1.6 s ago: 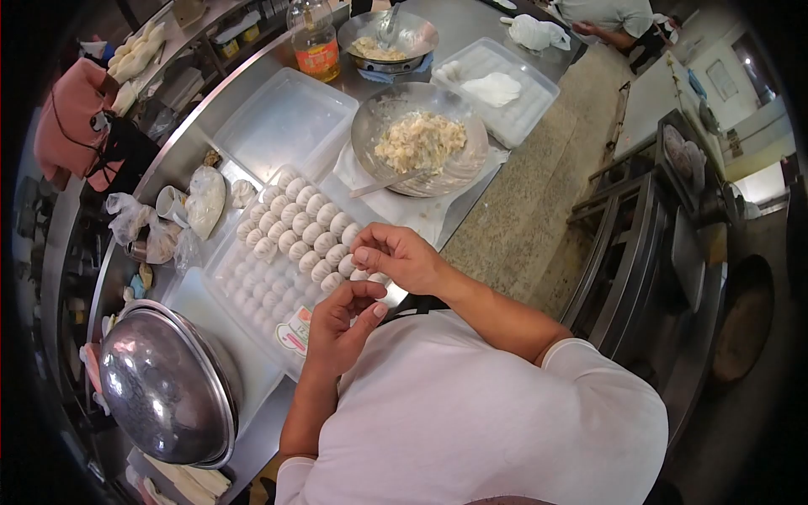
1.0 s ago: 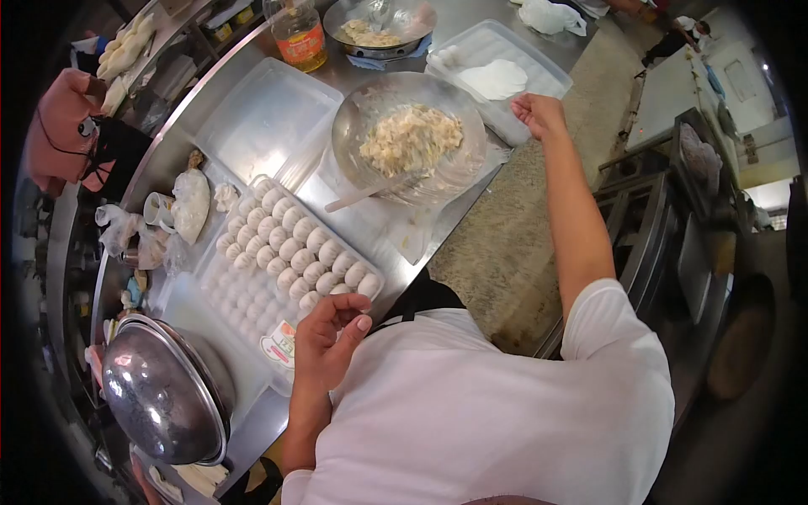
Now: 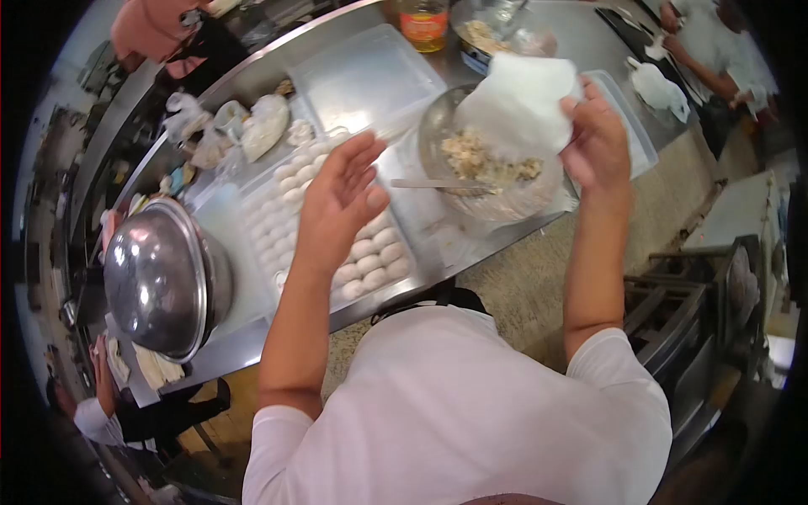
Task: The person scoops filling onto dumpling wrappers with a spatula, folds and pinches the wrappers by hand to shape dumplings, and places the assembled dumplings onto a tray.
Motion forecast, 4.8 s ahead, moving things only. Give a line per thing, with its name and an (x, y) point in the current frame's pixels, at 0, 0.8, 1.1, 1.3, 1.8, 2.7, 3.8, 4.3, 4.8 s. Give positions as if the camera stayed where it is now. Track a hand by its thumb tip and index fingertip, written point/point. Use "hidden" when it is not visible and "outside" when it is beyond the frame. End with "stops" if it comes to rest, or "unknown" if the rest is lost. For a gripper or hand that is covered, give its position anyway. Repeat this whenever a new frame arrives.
small stack of white dumpling wrappers: (520, 107) (279, 298) (288, 298) (297, 297) (310, 282) (343, 222) stops
large stack of white dumpling wrappers: hidden hidden (571, 149) (571, 149) (571, 149) (571, 149) (579, 151) (597, 110) (338, 238)
round white dumpling wrapper: hidden hidden hidden hidden hidden (418, 240) (327, 250) (260, 262) (230, 289)
left hand: (385, 179)/(370, 136) (275, 297)/(280, 273) (279, 302)/(283, 277) (284, 303)/(289, 277) (284, 304)/(288, 279) (316, 259)/(299, 230) (314, 250)/(311, 233) (250, 263)/(247, 243) (218, 288)/(216, 268)
right hand: (566, 99)/(560, 71) (281, 286)/(290, 264) (284, 287)/(290, 268) (291, 282)/(296, 267) (303, 262)/(304, 249) (423, 224)/(419, 214) (580, 126)/(586, 132) (604, 94)/(601, 82) (324, 208)/(319, 181)

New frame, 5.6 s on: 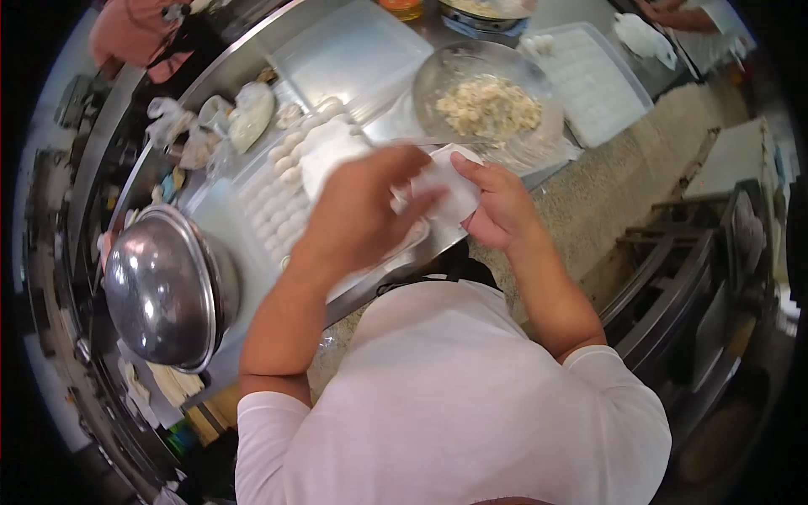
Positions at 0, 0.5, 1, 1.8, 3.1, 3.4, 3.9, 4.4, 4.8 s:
round white dumpling wrapper: (447, 184) (533, 202) (538, 197) (534, 185) (535, 190) (534, 187) (537, 189) (541, 186) (516, 162)
flat metal spatula: hidden (471, 138) (468, 140) (466, 146) (484, 157) (483, 166) (510, 179) (487, 159) (464, 148)
left hand: (431, 192)/(426, 170) (444, 150)/(454, 142) (446, 144)/(461, 138) (448, 152)/(464, 140) (448, 157)/(465, 149) (458, 181)/(480, 169) (461, 191)/(490, 175) (457, 168)/(481, 157) (501, 138)/(506, 147)
right hand: (459, 151)/(433, 154) (546, 178)/(528, 181) (561, 177)/(543, 177) (555, 166)/(536, 159) (557, 169)/(533, 165) (557, 167)/(533, 161) (557, 168)/(535, 163) (560, 168)/(540, 164) (531, 153)/(517, 136)

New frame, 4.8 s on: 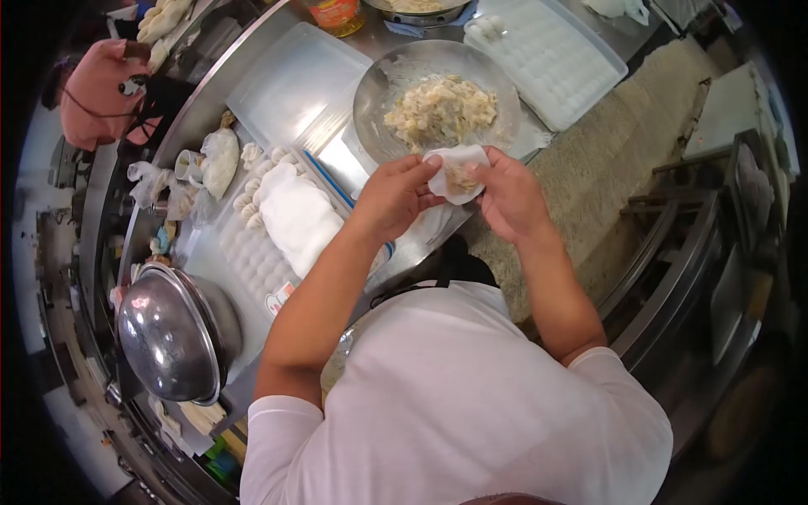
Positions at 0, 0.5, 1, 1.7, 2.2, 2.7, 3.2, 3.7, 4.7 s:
round white dumpling wrapper: (457, 174) (369, 203) (272, 344) (246, 401) (247, 414) (244, 417) (250, 412) (262, 374) (249, 303)
flat metal spatula: (408, 163) (381, 153) stops
left hand: (434, 153)/(447, 158) (383, 256)/(371, 201) (298, 359)/(270, 316) (265, 402)/(240, 379) (269, 414)/(244, 401) (259, 421)/(238, 405) (273, 415)/(249, 401) (271, 381)/(255, 360) (235, 303)/(238, 278)
right hand: (470, 162)/(455, 145) (404, 226)/(386, 167) (320, 344)/(296, 285) (266, 392)/(252, 381) (262, 402)/(243, 402) (264, 407)/(246, 408) (265, 405)/(252, 404) (273, 374)/(269, 362) (259, 306)/(257, 292)

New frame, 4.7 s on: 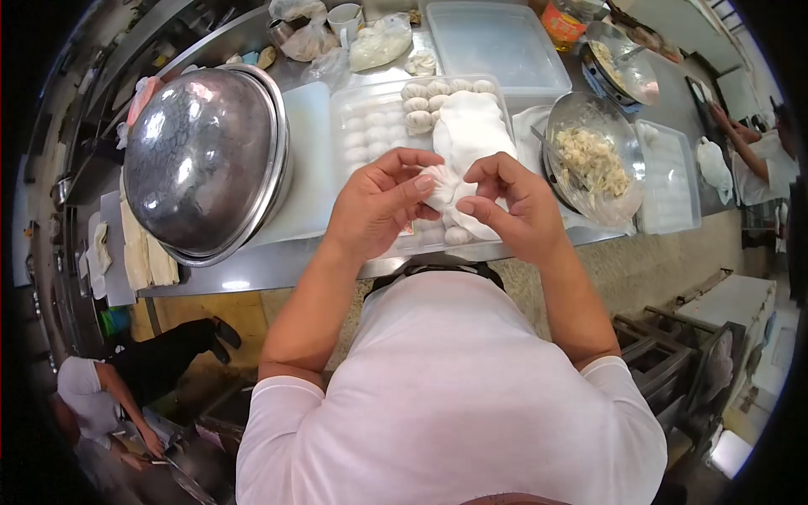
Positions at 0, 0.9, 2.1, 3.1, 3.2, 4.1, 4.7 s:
large stack of white dumpling wrappers: (475, 141) (476, 181) (478, 165) (475, 150) stops
round white dumpling wrapper: (444, 188) (389, 138) (421, 134) stops
round white dumpling wrapper: hidden hidden hidden hidden hidden (476, 213) (514, 232)
left hand: (426, 175)/(439, 154) (390, 141)/(385, 125) (418, 132)/(405, 115) (434, 157)/(429, 153) (432, 160)/(428, 156) (412, 172)/(414, 167) (482, 213)/(482, 183)
right hand: (462, 199)/(470, 185) (448, 128)/(428, 125) (499, 97)/(493, 91) (485, 193)/(480, 177) (485, 193)/(482, 177) (489, 205)/(485, 192) (534, 242)/(532, 230)

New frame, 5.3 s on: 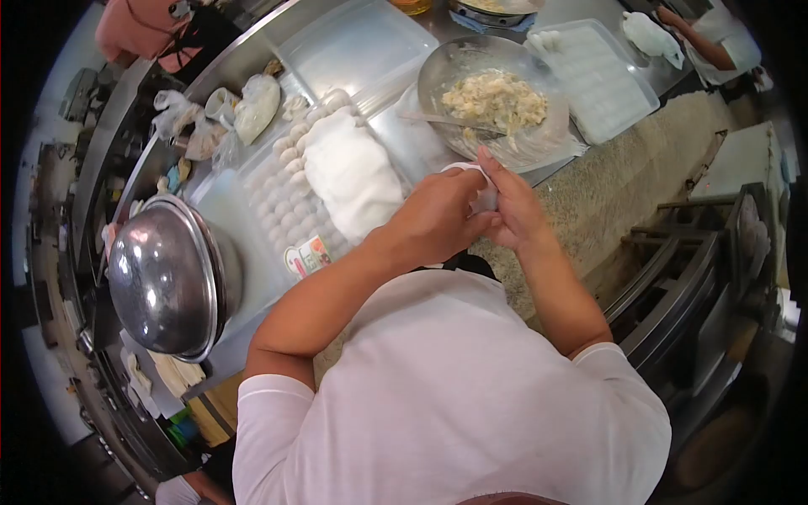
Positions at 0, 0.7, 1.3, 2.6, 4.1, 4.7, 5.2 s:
round white dumpling wrapper: (472, 187) (535, 197) (532, 184) (534, 183) (259, 302) (249, 304) (247, 300)
flat metal spatula: (448, 122) (450, 131) (485, 167) (479, 145) (468, 148) stops
left hand: (487, 210)/(481, 192) (408, 131)/(430, 119) (445, 171)/(465, 162) (458, 142)/(467, 128) (286, 314)/(263, 283) (269, 327)/(250, 295) (264, 312)/(249, 284)
right hand: (493, 156)/(464, 169) (559, 177)/(538, 173) (556, 162)/(537, 156) (560, 160)/(535, 157) (292, 299)/(285, 283) (277, 312)/(264, 297) (256, 303)/(249, 286)

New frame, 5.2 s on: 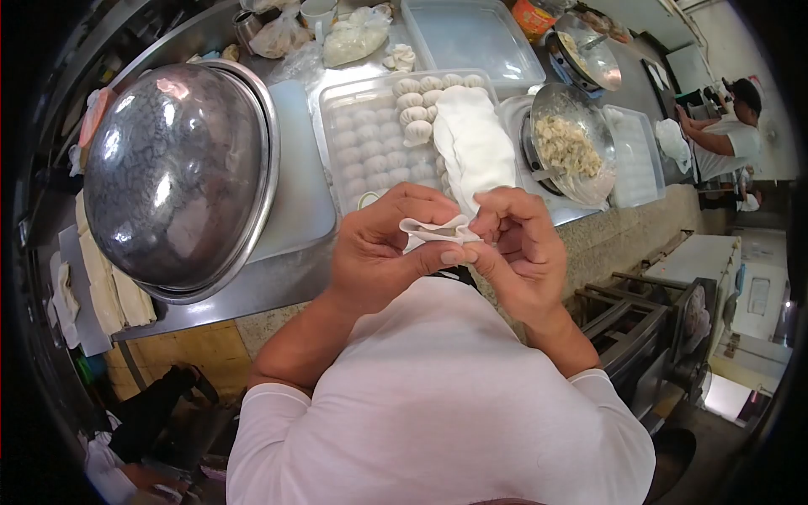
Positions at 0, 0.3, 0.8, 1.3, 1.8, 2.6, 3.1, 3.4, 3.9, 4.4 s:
large stack of white dumpling wrappers: (475, 146) (475, 146) (475, 146) (475, 146) (475, 146) (475, 146) (479, 166) (478, 170) (476, 161) (477, 155)
round white dumpling wrapper: (438, 234) (437, 231) (499, 227) (534, 214) (505, 213) (449, 181) (403, 149) (410, 149) (426, 146) (431, 148)
left hand: (454, 254)/(450, 214) (448, 247)/(443, 211) (504, 237)/(499, 216) (534, 215)/(526, 195) (500, 207)/(501, 192) (459, 191)/(445, 157) (408, 161)/(400, 137) (410, 157)/(407, 137) (424, 154)/(422, 127) (431, 154)/(413, 138)
right hand: (471, 240)/(476, 216) (463, 245)/(463, 228) (520, 229)/(521, 220) (550, 213)/(548, 203) (524, 211)/(527, 196) (472, 179)/(470, 194) (428, 145)/(427, 121) (452, 129)/(451, 114) (466, 118)/(471, 111) (493, 167)/(482, 154)

